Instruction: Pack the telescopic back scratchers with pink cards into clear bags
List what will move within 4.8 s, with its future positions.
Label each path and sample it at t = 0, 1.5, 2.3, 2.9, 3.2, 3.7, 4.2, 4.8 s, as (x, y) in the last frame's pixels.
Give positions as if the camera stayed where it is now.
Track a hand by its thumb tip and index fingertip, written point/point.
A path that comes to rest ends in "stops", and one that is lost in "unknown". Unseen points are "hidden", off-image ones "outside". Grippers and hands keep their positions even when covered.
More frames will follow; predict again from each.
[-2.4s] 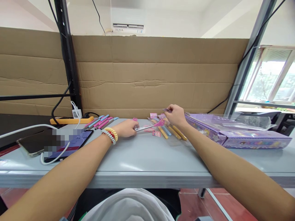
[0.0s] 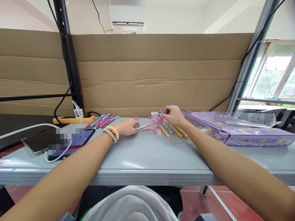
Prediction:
pink back scratcher in clear bag: (149, 125) (150, 120) (150, 118) (150, 119) (150, 119) (150, 121) stops
small pink-purple header card: (163, 111) (168, 107) (168, 104) (167, 106) (165, 107) (163, 109) stops
right hand: (164, 115)/(167, 115) (168, 110)/(170, 111) (168, 107)/(171, 108) (165, 109)/(167, 108) (164, 110)/(168, 109) (164, 113)/(170, 112) (164, 114)/(169, 113) (161, 114)/(163, 114)

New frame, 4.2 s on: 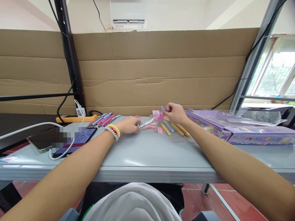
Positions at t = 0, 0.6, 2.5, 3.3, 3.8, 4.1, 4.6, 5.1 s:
pink back scratcher in clear bag: (151, 121) (150, 120) (144, 104) (149, 114) stops
small pink-purple header card: (164, 109) (165, 108) (176, 101) hidden hidden (175, 103) stops
left hand: (138, 130)/(140, 128) (135, 127)/(138, 126) (133, 120)/(133, 118) (134, 125)/(136, 122) (136, 126)/(138, 124) (135, 125)/(137, 123) stops
right hand: (165, 112)/(170, 112) (163, 112)/(164, 112) (174, 102)/(175, 105) (162, 109)/(165, 110) (172, 108)/(174, 108) (174, 106)/(176, 106) (171, 104)/(172, 103) (173, 103)/(173, 103)

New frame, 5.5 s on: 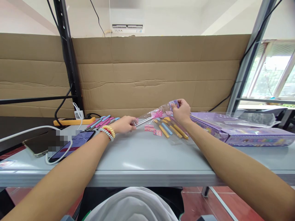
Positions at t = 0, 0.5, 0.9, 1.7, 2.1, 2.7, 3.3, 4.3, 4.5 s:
small pink-purple header card: (174, 104) (172, 105) (172, 107) (172, 107) (168, 108) (169, 108) (170, 107) (164, 108) (164, 108)
right hand: (172, 105)/(174, 104) (168, 106)/(172, 105) (171, 108)/(169, 104) (172, 107)/(169, 105) (166, 107)/(170, 108) (167, 110)/(167, 110) (167, 109)/(169, 111) (166, 111)/(166, 109) (165, 111)/(167, 108)

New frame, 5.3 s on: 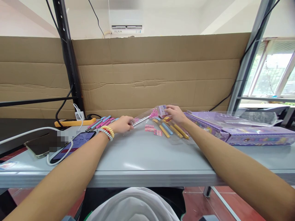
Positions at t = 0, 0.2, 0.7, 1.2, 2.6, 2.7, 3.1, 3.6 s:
left hand: (134, 128)/(135, 126) (134, 128)/(135, 126) (133, 129)/(135, 127) (136, 130)/(137, 128) (137, 136)/(136, 127) (136, 137)/(135, 130) (135, 136)/(134, 132) (142, 135)/(135, 133)
right hand: (163, 110)/(163, 112) (163, 108)/(163, 112) (164, 112)/(164, 115) (165, 111)/(167, 113) (170, 110)/(166, 110) (168, 109)/(164, 109) (163, 115)/(162, 111) (162, 120)/(161, 112)

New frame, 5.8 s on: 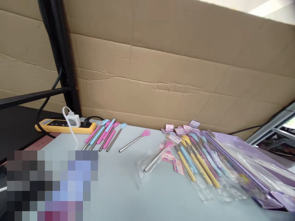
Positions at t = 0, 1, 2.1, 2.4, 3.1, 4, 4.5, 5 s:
pink back scratcher in clear bag: (157, 158) (157, 158) (162, 156) (163, 154) (165, 153) (184, 135) (185, 138) (209, 141)
small pink-purple header card: (175, 139) (175, 139) (176, 140) (175, 138) (176, 138) (185, 91) (185, 100) (202, 107)

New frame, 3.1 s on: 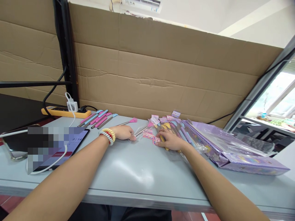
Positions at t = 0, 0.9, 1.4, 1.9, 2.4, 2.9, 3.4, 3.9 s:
pink back scratcher in clear bag: (144, 129) (153, 110) (154, 112) (176, 117) (189, 129) (188, 132) stops
small pink-purple header card: (155, 121) (155, 81) (156, 87) (172, 94) (182, 115) (183, 116) stops
pink telescopic back scratcher: (125, 123) (125, 123) (125, 123) (125, 123) (125, 123) (125, 123) (127, 123) (137, 121)
left hand: (136, 140)/(129, 140) (157, 133)/(153, 140) (158, 138)/(154, 143) (151, 133)/(145, 136) (142, 134)/(138, 135) (138, 132)/(135, 132) (122, 125)/(120, 124) (131, 125)/(129, 125)
right hand: (156, 144)/(156, 139) (152, 141)/(153, 133) (154, 141)/(153, 132) (176, 136)/(177, 132) (192, 139)/(190, 135) (186, 125)/(185, 123) (166, 134)/(164, 136) (164, 134)/(163, 132)

